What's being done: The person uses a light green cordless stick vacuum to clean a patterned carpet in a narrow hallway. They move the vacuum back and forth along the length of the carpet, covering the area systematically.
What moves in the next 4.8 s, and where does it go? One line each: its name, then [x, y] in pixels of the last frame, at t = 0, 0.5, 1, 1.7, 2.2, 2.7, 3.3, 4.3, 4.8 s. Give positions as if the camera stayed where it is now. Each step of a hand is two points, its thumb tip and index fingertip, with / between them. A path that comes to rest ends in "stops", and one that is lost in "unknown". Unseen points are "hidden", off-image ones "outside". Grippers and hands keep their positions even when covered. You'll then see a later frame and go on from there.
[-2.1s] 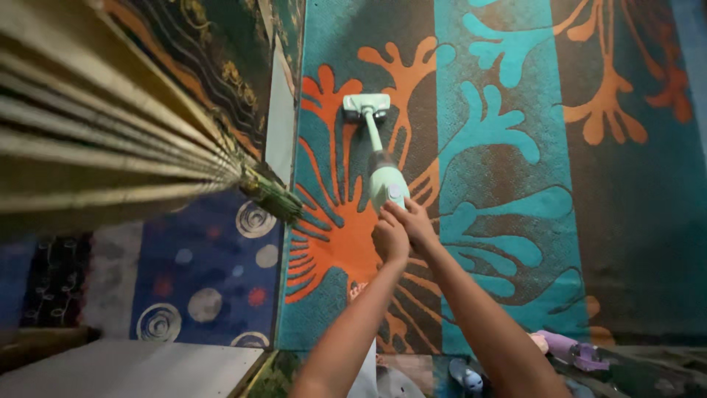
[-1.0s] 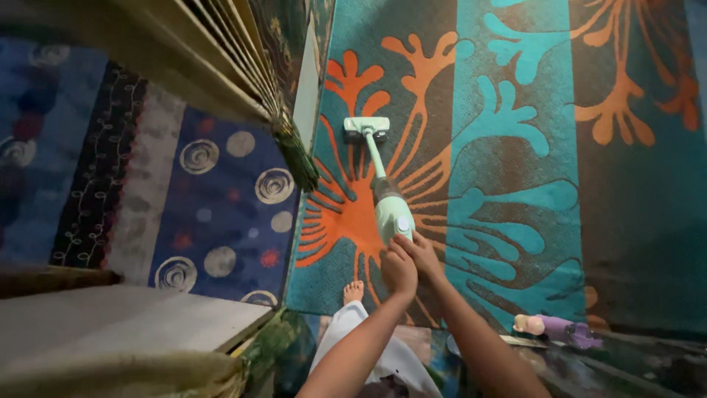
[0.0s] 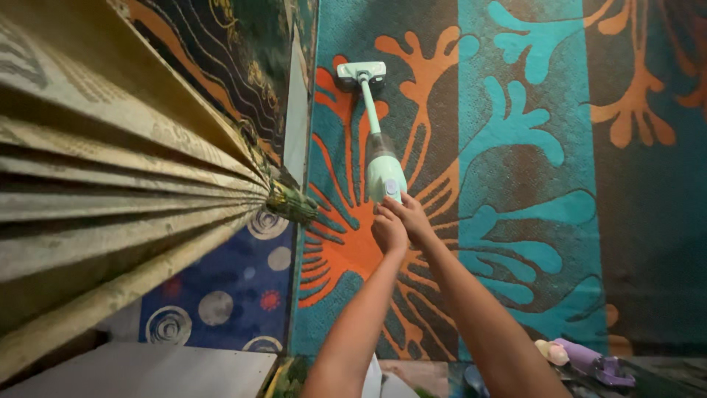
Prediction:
light green cordless stick vacuum: [381, 151] [375, 154] [378, 209] [360, 380] outside outside outside [354, 273] [367, 324]
left hand: [382, 204]/[390, 213] [371, 204]/[378, 217] [379, 248]/[388, 258] outside outside outside outside [338, 338]/[347, 340] [352, 395]/outside
right hand: [387, 198]/[382, 195] [377, 201]/[372, 197] [384, 250]/[379, 250] outside outside outside outside [343, 338]/[341, 333] [360, 397]/[358, 392]

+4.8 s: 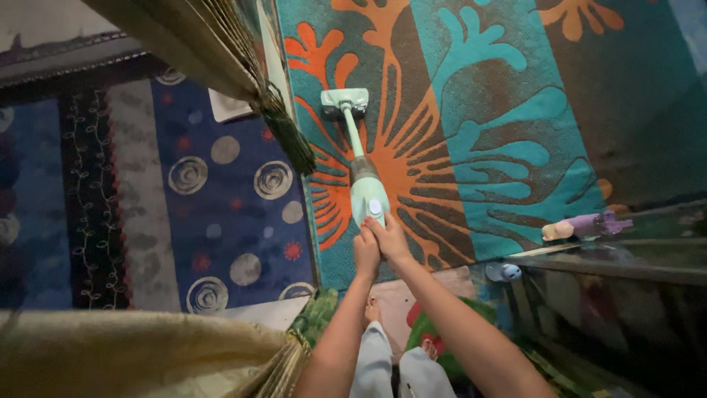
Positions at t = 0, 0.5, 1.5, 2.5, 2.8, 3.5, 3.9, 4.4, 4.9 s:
light green cordless stick vacuum: [362, 169] [406, 226] [433, 225] [436, 124] [441, 120] [447, 183] [455, 222] [446, 209] [453, 153]
left hand: [364, 223]/[380, 235] [407, 276]/[423, 291] [423, 279]/[429, 291] [418, 169]/[424, 181] [425, 168]/[434, 176] [443, 230]/[449, 236] [458, 271]/[466, 277] [443, 269]/[448, 269] [447, 209]/[449, 209]
right hand: [370, 219]/[369, 219] [415, 274]/[412, 273] [433, 278]/[427, 277] [426, 165]/[428, 170] [431, 167]/[433, 167] [456, 230]/[447, 235] [468, 269]/[458, 276] [458, 271]/[448, 270] [461, 208]/[452, 211]

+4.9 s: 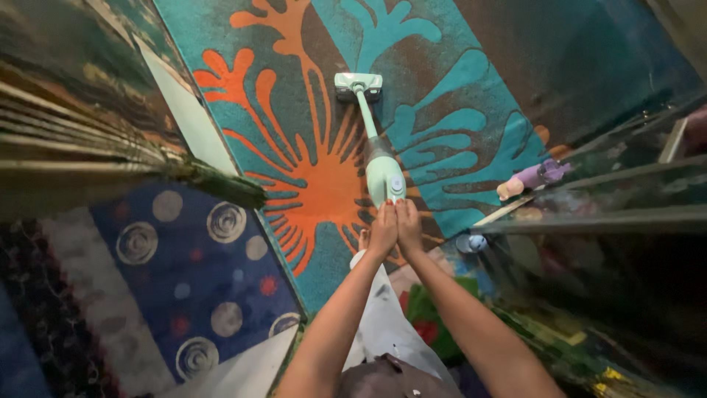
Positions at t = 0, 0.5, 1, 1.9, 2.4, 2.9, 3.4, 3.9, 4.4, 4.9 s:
light green cordless stick vacuum: [377, 149] [362, 105] [353, 60] outside outside outside [346, 72] [350, 147] [357, 114] [353, 70]
left hand: [389, 206]/[394, 204] [371, 163]/[375, 163] [357, 106]/[365, 111] [328, 37]/[335, 43] [331, 18]/[339, 27] [337, 33]/[345, 39] [356, 111]/[364, 116] [358, 201]/[366, 206] [361, 165]/[370, 176] [372, 120]/[380, 135]
right hand: [400, 200]/[394, 206] [378, 156]/[378, 165] [367, 100]/[365, 110] [337, 34]/[337, 45] [339, 15]/[340, 27] [345, 28]/[347, 44] [365, 106]/[365, 118] [368, 201]/[367, 207] [366, 165]/[367, 171] [374, 119]/[373, 123]

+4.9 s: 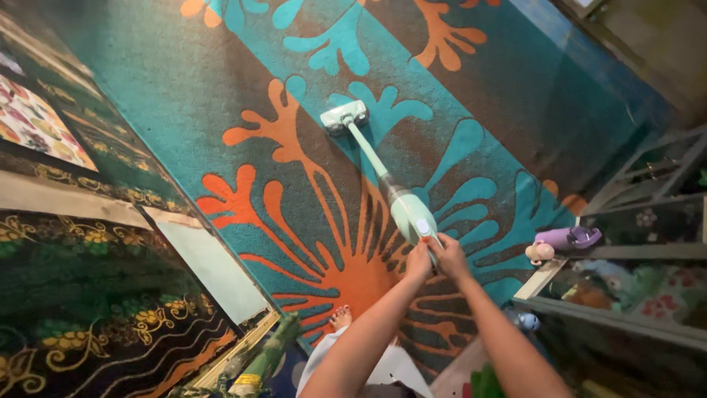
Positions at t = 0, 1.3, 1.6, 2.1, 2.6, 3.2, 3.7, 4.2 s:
light green cordless stick vacuum: [393, 188] [391, 51] [374, 34] outside outside outside outside outside
left hand: [423, 233]/[432, 242] [425, 85]/[432, 94] [410, 62]/[416, 72] [382, 23]/[380, 33] outside/[368, 2] outside outside outside
right hand: [429, 239]/[426, 239] [434, 69]/[430, 79] [417, 51]/[414, 61] [386, 15]/[387, 29] outside outside outside outside

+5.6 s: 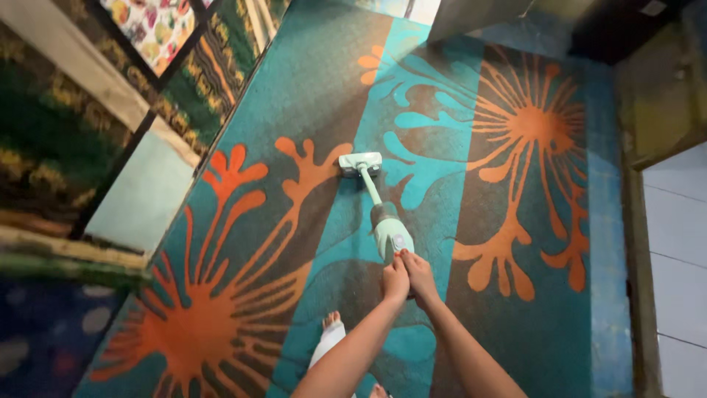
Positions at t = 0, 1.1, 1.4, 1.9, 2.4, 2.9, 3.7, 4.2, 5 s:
light green cordless stick vacuum: [383, 216] [373, 206] [369, 187] [369, 159] [374, 119] [370, 92] [392, 168] [404, 248] [399, 348]
left hand: [397, 254]/[404, 265] [386, 251]/[394, 265] [382, 232]/[388, 245] [381, 202]/[387, 217] [394, 158]/[402, 175] [386, 128]/[393, 144] [408, 196]/[418, 210] [419, 288]/[430, 302] [401, 397]/outside
right hand: [405, 252]/[395, 257] [397, 249]/[386, 257] [391, 227]/[380, 234] [389, 197]/[385, 208] [402, 149]/[399, 161] [394, 115]/[390, 127] [420, 193]/[414, 206] [432, 292]/[425, 300] outside

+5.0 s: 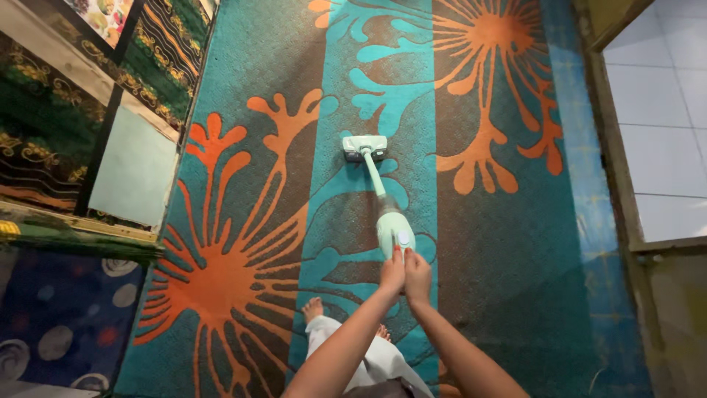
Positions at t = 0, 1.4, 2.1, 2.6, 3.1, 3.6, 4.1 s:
light green cordless stick vacuum: [387, 208] [350, 136] [355, 85] [359, 53] [365, 30] [381, 12] outside
left hand: [397, 247]/[405, 263] [336, 169]/[339, 187] [342, 115]/[345, 135] [344, 81]/[348, 99] [351, 58]/[355, 77] [364, 37]/[366, 60] [383, 16]/[386, 38]
right hand: [408, 250]/[405, 263] [342, 171]/[336, 178] [348, 113]/[343, 121] [350, 81]/[346, 89] [356, 51]/[351, 62] [371, 36]/[366, 47] [391, 15]/[385, 29]

